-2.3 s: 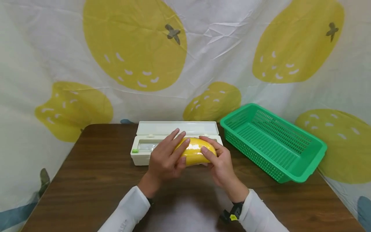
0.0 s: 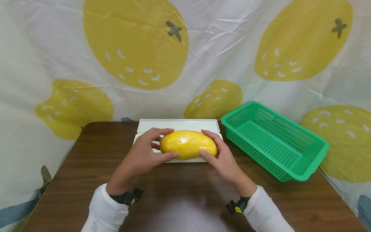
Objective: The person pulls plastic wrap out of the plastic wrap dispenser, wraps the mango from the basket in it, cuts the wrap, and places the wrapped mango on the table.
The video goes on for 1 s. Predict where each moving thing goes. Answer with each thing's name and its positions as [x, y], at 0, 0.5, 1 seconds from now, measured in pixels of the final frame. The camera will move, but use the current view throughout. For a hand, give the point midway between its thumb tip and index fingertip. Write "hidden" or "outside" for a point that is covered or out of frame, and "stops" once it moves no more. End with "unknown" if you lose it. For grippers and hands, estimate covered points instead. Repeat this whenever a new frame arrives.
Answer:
yellow mango in plastic wrap: [188, 144] [187, 153] [186, 168]
left hand: [174, 141] [175, 150] [175, 162]
right hand: [197, 140] [196, 151] [192, 163]

